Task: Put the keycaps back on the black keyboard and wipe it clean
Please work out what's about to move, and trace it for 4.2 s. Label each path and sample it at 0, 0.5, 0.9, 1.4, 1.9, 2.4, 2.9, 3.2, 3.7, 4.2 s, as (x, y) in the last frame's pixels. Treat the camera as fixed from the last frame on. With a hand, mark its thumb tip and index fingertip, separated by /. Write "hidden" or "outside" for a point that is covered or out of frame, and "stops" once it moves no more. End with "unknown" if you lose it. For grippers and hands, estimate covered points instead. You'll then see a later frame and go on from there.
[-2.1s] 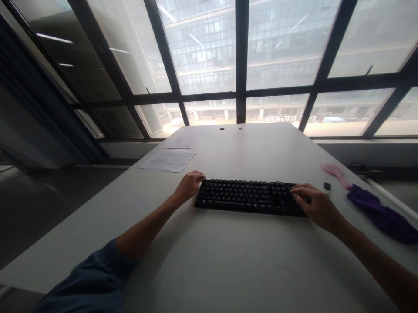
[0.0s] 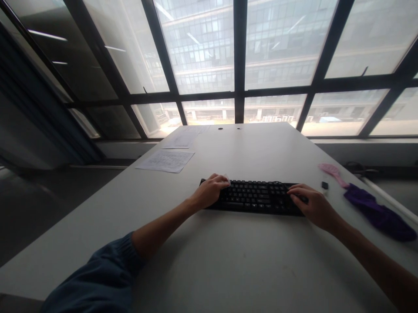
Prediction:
crumpled white tissue: (227, 183) (232, 185) (235, 188) (239, 194) (242, 201) (241, 205) (250, 203) (249, 203) (245, 202) (243, 203)
left hand: (219, 186)/(233, 187) (226, 191)/(237, 195) (229, 194)/(240, 196) (234, 201)/(244, 204) (242, 212)/(247, 209) (242, 209)/(246, 207) (253, 209)/(252, 209) (251, 208)/(255, 205) (243, 207)/(246, 203) (240, 206)/(244, 207)
right hand: (292, 196)/(288, 196) (291, 195)/(287, 196) (291, 196)/(287, 196) (291, 196)/(286, 196) (290, 196)/(286, 196) (290, 196)/(286, 197) (290, 197)/(285, 197) (267, 206)/(262, 200) (251, 202)/(250, 207) (247, 207)/(244, 209)

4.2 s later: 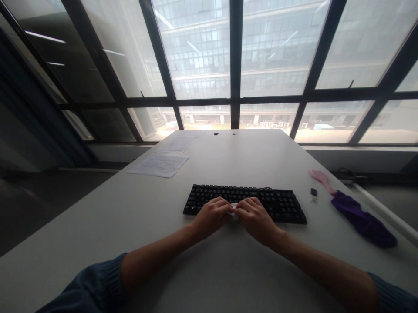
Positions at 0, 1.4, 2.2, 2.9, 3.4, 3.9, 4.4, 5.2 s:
crumpled white tissue: (234, 210) (222, 212) (222, 209) (222, 211) (222, 211) (221, 211) (221, 210) (195, 205)
left hand: (230, 213)/(234, 214) (218, 213)/(223, 214) (215, 212)/(224, 210) (217, 213)/(223, 212) (218, 213)/(223, 213) (217, 214)/(222, 214) (216, 214)/(222, 215) (191, 208)/(197, 207)
right hand: (237, 214)/(234, 216) (225, 214)/(223, 215) (223, 213)/(221, 213) (224, 214)/(222, 215) (225, 214)/(222, 216) (225, 214)/(222, 215) (224, 215)/(221, 215) (200, 210)/(197, 208)

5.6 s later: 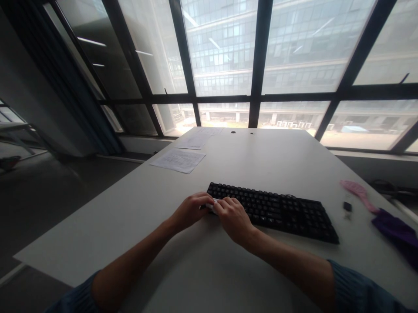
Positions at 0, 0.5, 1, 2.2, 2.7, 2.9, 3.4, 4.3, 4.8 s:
crumpled white tissue: (212, 205) (211, 205) (211, 205) (211, 204) (211, 207) (211, 207) (212, 207) (225, 210) (224, 209)
left hand: (209, 207)/(214, 207) (209, 208)/(214, 207) (209, 208)/(214, 207) (209, 207)/(214, 206) (209, 209)/(214, 208) (209, 210)/(213, 211) (211, 210)/(215, 210) (221, 213)/(225, 214) (219, 214)/(225, 214)
right hand: (217, 211)/(214, 208) (215, 211)/(211, 208) (216, 211)/(212, 208) (216, 210)/(212, 208) (216, 212)/(212, 211) (216, 212)/(213, 211) (218, 211)/(213, 211) (230, 216)/(226, 210) (229, 215)/(227, 214)

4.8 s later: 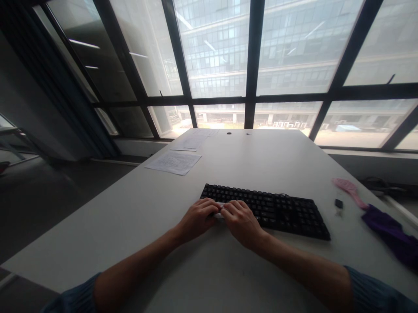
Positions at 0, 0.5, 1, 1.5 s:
left hand: (214, 215)/(219, 215) (213, 216)/(221, 214) (218, 218)/(223, 206) (200, 194)/(201, 190)

